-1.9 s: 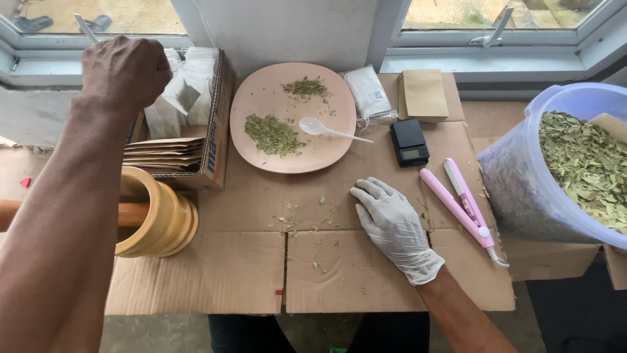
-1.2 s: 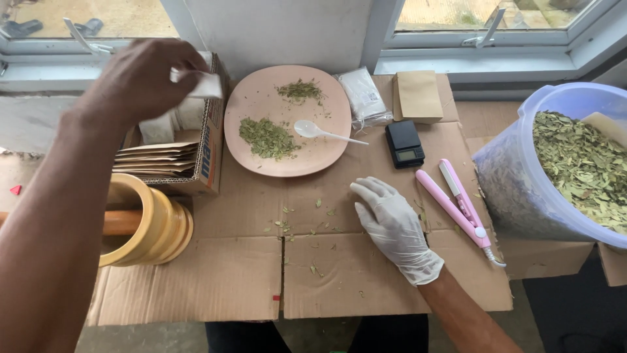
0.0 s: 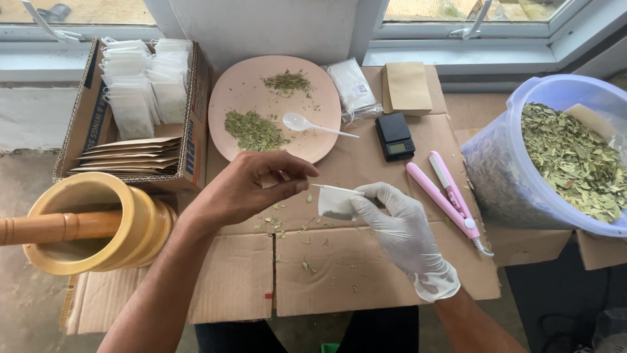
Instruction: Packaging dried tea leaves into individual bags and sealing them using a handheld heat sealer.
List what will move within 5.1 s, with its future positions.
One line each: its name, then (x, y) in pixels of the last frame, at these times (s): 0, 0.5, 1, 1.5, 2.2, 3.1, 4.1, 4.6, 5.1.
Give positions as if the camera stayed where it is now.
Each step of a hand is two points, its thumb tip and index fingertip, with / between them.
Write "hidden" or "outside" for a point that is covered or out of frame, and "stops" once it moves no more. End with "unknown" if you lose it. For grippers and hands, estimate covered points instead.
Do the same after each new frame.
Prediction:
white filled tea bag: (336, 203) (346, 201) (339, 209) (327, 208) (340, 211) (352, 228) (353, 223) stops
pink handheld heat sealer: (445, 196) (445, 196) (445, 196) (443, 193) (400, 224) (381, 220) (377, 216) stops
left hand: (307, 187)/(316, 173) (292, 187)/(296, 217) (333, 201)/(339, 202) (320, 205)/(327, 203) (334, 204)/(341, 209) (347, 217)/(355, 216) (354, 217)/(356, 217) (353, 217)/(355, 216) (350, 216)/(351, 217)
right hand: (348, 201)/(346, 200) (359, 193)/(357, 192) (355, 202)/(355, 193) (435, 219)/(470, 184) (396, 242)/(376, 214) (386, 237)/(390, 217) (386, 224)/(387, 212) stops

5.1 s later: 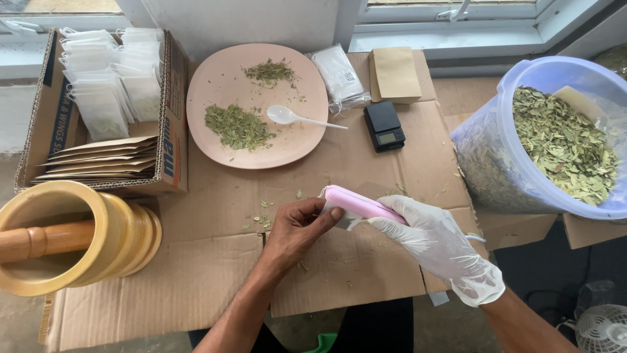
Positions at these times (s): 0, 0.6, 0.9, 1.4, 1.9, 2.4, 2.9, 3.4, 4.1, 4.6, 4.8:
white filled tea bag: (344, 217) (345, 218) (345, 218) (343, 217) (345, 217) (344, 217) (342, 209) (330, 203) (308, 199) (301, 203) (301, 201)
pink handheld heat sealer: (367, 207) (367, 208) (366, 207) (366, 207) (367, 208) (367, 207) (375, 208) (426, 189) (429, 188) (429, 189) (440, 192)
left hand: (340, 211)/(341, 212) (339, 213)/(341, 211) (339, 213)/(340, 213) (337, 213)/(339, 211) (339, 214)/(341, 212) (337, 213)/(341, 211) (336, 210)/(339, 209) (324, 202)/(330, 203) (303, 199)/(312, 197) (297, 202)/(306, 201) (297, 201)/(304, 204)
right hand: (374, 216)/(374, 206) (374, 214)/(374, 207) (373, 216)/(375, 207) (373, 214)/(373, 205) (374, 212)/(374, 205) (373, 214)/(374, 206) (376, 222)/(378, 194) (426, 206)/(441, 179) (422, 205)/(443, 182) (437, 193)/(450, 163) (457, 138)/(437, 109)

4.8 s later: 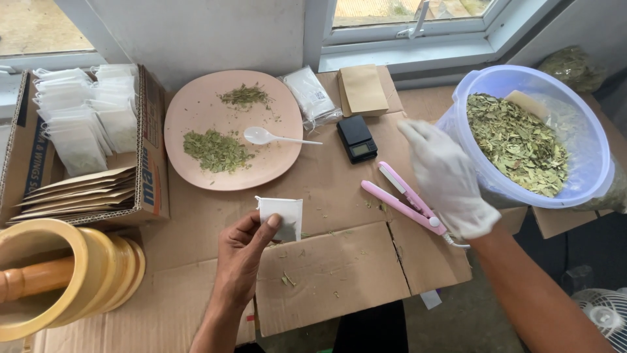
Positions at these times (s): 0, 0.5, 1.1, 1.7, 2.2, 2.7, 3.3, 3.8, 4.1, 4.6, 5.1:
white filled tea bag: (280, 219) (276, 218) (287, 220) (303, 207) (301, 205) (302, 208) (328, 180) (326, 195) (326, 197) (329, 202) (327, 210)
brown kraft paper pouch: (363, 88) (363, 88) (372, 75) (294, 221) (295, 224) (296, 230) (292, 221) (301, 215) (289, 221) (299, 228) (299, 229)
left hand: (276, 219)/(284, 221) (271, 219)/(281, 217) (281, 225)/(293, 221) (301, 210)/(302, 207) (297, 206)/(297, 207) (302, 214)/(302, 211) (279, 211)/(272, 186) (285, 201)/(296, 209) (305, 217)/(286, 175) (311, 218)/(286, 173) (300, 214)/(278, 177)
right hand: (421, 147)/(400, 123) (384, 111)/(372, 107) (385, 68)/(388, 74) (313, 181)/(303, 176) (322, 168)/(308, 173) (303, 206)/(303, 197) (331, 174)/(328, 172) (320, 192)/(317, 190) (322, 187)/(316, 185) (324, 200)/(320, 197) (330, 198)/(318, 180)

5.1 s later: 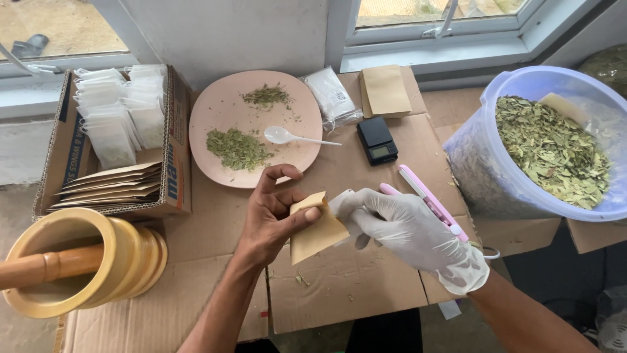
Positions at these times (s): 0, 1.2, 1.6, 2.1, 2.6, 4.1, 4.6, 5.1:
white filled tea bag: (344, 209) (342, 209) (335, 212) (331, 216) (340, 227) (345, 241) (352, 236) (363, 198)
brown kraft paper pouch: (315, 227) (310, 200) (310, 200) (315, 199) (320, 225) (334, 228) (329, 229) (330, 226)
left hand: (316, 212)/(296, 174) (339, 210)/(311, 179) (311, 204)/(305, 214) (325, 209)/(314, 208) (326, 244)/(342, 195) (334, 249)/(337, 211) (327, 245)/(333, 217) (332, 248)/(330, 206)
right hand: (348, 197)/(336, 179) (333, 213)/(331, 210) (324, 207)/(327, 209) (320, 209)/(320, 210) (331, 222)/(332, 217) (334, 225)/(338, 217) (337, 221)/(335, 220) (361, 205)/(357, 184)

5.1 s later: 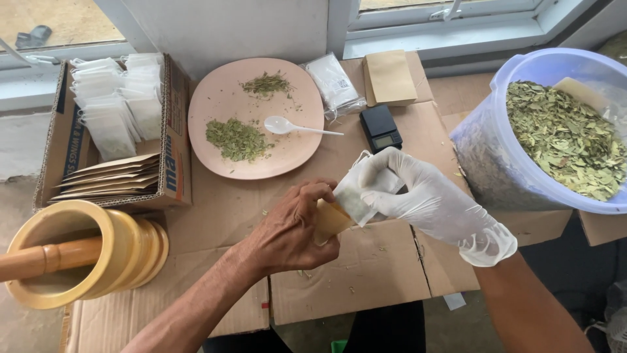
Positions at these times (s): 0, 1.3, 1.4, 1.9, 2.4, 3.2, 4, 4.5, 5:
white filled tea bag: (364, 190) (339, 183) (338, 183) (336, 195) (348, 196) (336, 212) hidden hidden hidden
brown kraft paper pouch: (330, 219) (325, 203) (324, 203) (323, 206) (328, 211) (329, 221) (320, 237) (325, 250) (325, 238)
left hand: (333, 241)/(330, 199) (338, 223)/(318, 162) (338, 222)/(317, 162) (334, 217)/(324, 170) (311, 217)/(326, 202) (309, 231)/(319, 207) (325, 269)/(346, 231) (341, 264)/(353, 239) (332, 252)/(349, 222)
right hand: (363, 198)/(358, 176) (340, 198)/(337, 186) (339, 198)/(334, 177) (320, 211)/(323, 194) (339, 220)/(340, 201) (344, 233)/(341, 219) (346, 230)/(345, 245) (338, 267)/(337, 259) (335, 263)/(354, 255)

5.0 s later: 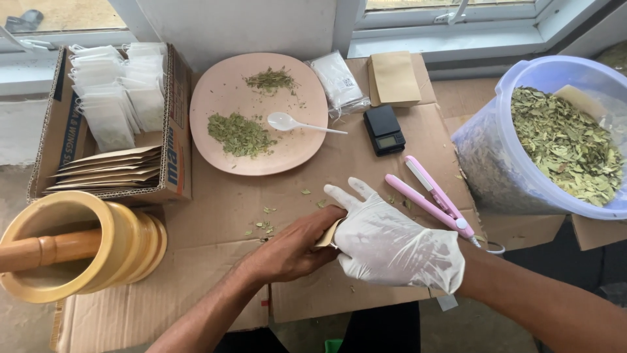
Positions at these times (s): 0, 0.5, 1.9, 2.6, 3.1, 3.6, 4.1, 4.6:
left hand: (336, 250)/(354, 220) (327, 236)/(343, 198) (330, 238)/(345, 191) (333, 234)/(343, 180) (335, 237)/(343, 187) (337, 245)/(349, 190) (329, 228)/(355, 223) (323, 217)/(326, 240)
right hand: (338, 261)/(357, 253) (368, 235)/(339, 194) (364, 245)/(354, 212) (330, 228)/(343, 229) (336, 242)/(329, 215) (347, 224)/(342, 225) (356, 220)/(344, 217) (358, 214)/(346, 187)

